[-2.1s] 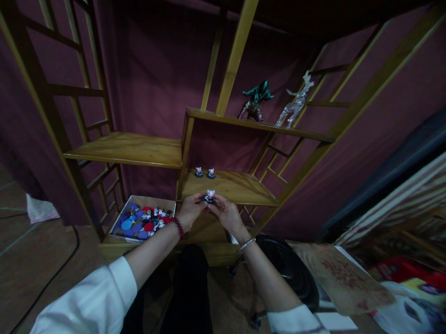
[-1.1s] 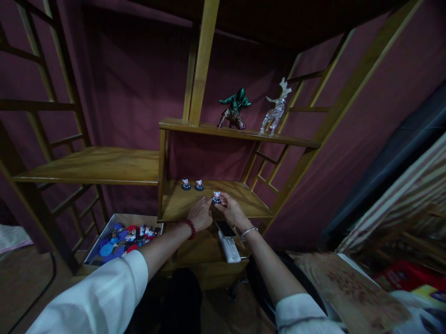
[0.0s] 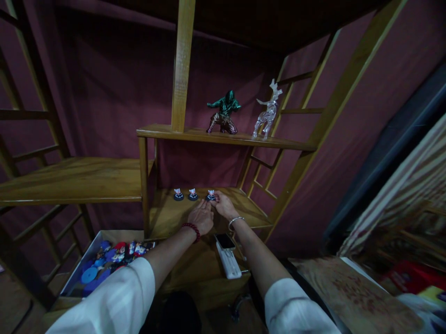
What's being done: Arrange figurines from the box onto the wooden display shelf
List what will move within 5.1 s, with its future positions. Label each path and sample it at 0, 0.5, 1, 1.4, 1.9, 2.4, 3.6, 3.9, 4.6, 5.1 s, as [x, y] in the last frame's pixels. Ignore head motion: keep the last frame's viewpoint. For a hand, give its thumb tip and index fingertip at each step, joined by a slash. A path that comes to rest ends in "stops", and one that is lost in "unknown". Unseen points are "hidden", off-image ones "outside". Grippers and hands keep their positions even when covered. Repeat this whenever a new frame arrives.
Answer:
left hand: [212, 213]/[210, 205] [213, 212]/[209, 202] [213, 211]/[208, 201] [213, 211]/[208, 201] [213, 211]/[208, 201] [212, 213]/[207, 203] [196, 211]/[196, 203] stops
right hand: [211, 202]/[210, 195] [210, 200]/[209, 193] [210, 200]/[209, 193] [210, 200]/[209, 193] [210, 200]/[209, 192] [209, 200]/[209, 192] [201, 199]/[199, 197] stops

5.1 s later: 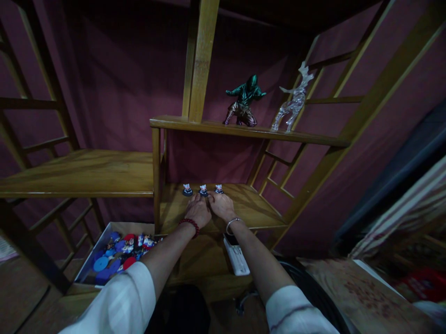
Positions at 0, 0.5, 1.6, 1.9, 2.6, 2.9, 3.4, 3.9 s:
left hand: [206, 207]/[206, 199] [207, 209]/[206, 197] [208, 211]/[213, 208] [205, 218]/[210, 217] [183, 260]/[192, 241] [166, 272]/[176, 252] [140, 289]/[147, 267] [121, 291]/[130, 276]
right hand: [211, 196]/[208, 194] [211, 197]/[209, 197] [213, 202]/[209, 200] [211, 211]/[204, 209] [191, 240]/[183, 234] [175, 256]/[167, 243] [144, 273]/[138, 260] [129, 283]/[124, 275]

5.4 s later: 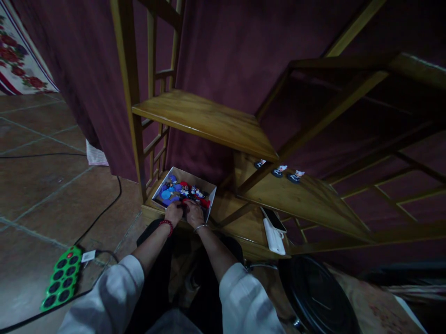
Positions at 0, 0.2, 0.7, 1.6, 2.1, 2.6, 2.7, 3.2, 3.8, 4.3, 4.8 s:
left hand: [181, 208]/[184, 204] [179, 206]/[181, 203] [179, 205]/[181, 202] [179, 200]/[179, 197] [177, 200]/[176, 197] [178, 201]/[177, 197] [178, 201]/[177, 197] [181, 201]/[182, 198] [178, 199]/[179, 196] stops
right hand: [188, 209]/[182, 202] [186, 209]/[181, 201] [181, 206]/[179, 196] [187, 206]/[180, 200] [181, 205]/[177, 197] [187, 200]/[181, 193] [188, 198]/[182, 192] [187, 202]/[182, 195] [190, 208]/[184, 203] [189, 213]/[183, 208] [190, 213]/[183, 207]

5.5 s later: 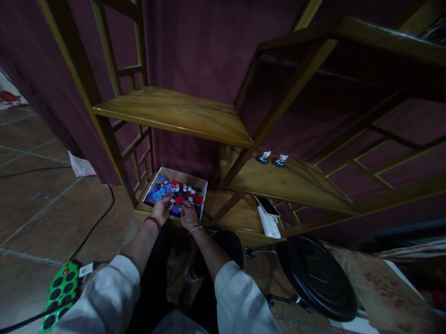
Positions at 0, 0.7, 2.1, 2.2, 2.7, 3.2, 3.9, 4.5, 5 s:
left hand: [171, 198]/[170, 196] [172, 198]/[171, 196] [175, 200]/[172, 197] [175, 199]/[172, 197] [173, 199]/[171, 198] [173, 200]/[174, 198] [176, 201]/[175, 197] [179, 203]/[179, 198] [180, 204]/[178, 198]
right hand: [183, 213]/[176, 206] [186, 209]/[179, 202] [194, 199]/[192, 194] [194, 199]/[191, 195] [190, 203]/[184, 202] [185, 203]/[182, 206] [183, 203]/[180, 201] stops

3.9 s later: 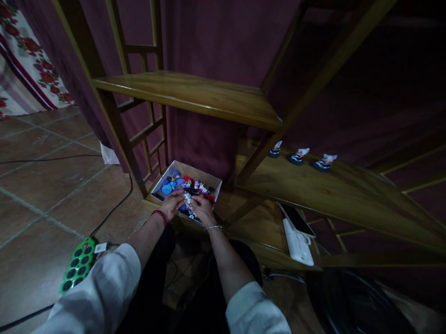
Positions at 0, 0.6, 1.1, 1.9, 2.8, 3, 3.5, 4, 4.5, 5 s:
small white and black figurine: [187, 199] [189, 197] [189, 199] hidden hidden hidden hidden hidden hidden [201, 188]
right hand: [191, 200]/[189, 198] [192, 201]/[190, 199] [193, 201]/[191, 199] [193, 200]/[190, 200] [191, 199]/[188, 201] [191, 199]/[188, 202] [196, 199]/[193, 196] [201, 197]/[201, 191] [198, 193]/[199, 188] [201, 190]/[199, 186]

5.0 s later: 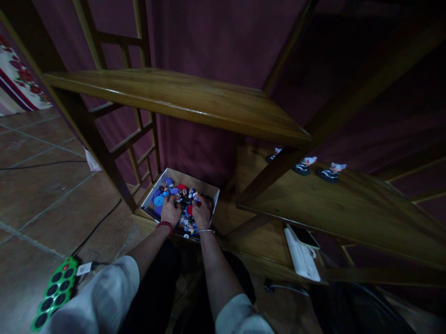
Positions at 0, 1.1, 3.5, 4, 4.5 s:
small white and black figurine: [196, 199] [194, 208] [194, 211] [192, 209] [191, 206]
left hand: [177, 205]/[179, 200] [178, 207]/[180, 201] [180, 216]/[179, 217] [183, 211]/[185, 207] [184, 215]/[187, 213]

